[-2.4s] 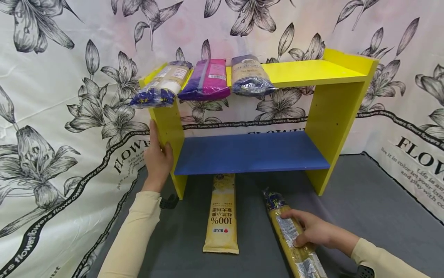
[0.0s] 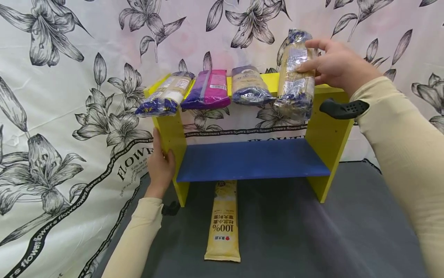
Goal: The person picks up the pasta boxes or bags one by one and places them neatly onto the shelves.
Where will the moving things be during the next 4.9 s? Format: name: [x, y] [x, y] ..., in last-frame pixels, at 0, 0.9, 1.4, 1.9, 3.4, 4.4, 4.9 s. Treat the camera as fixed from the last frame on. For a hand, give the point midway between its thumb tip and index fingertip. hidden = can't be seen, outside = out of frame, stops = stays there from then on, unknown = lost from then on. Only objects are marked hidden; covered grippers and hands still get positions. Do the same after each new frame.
clear spaghetti bag with blue ends: [297, 73] [293, 82] [291, 83] stops
right hand: [303, 58] [298, 67] [294, 78] [292, 78] [342, 98] [280, 197] [235, 204]

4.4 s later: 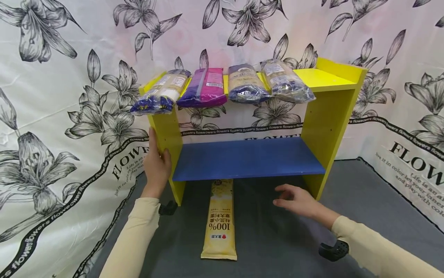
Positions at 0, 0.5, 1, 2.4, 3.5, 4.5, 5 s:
yellow pasta bag: [220, 217] [220, 217] [220, 217] [229, 219] [266, 236] [368, 228] [383, 159]
right hand: [276, 195] [232, 202] [219, 204] [228, 212] [269, 234] [373, 216] unknown

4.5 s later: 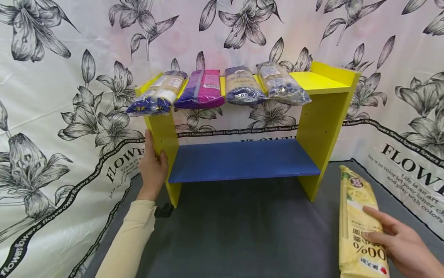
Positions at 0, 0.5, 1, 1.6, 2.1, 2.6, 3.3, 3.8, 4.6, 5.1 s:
yellow pasta bag: [362, 228] [376, 161] [394, 66] [330, 76] hidden hidden [319, 85] [315, 82] stops

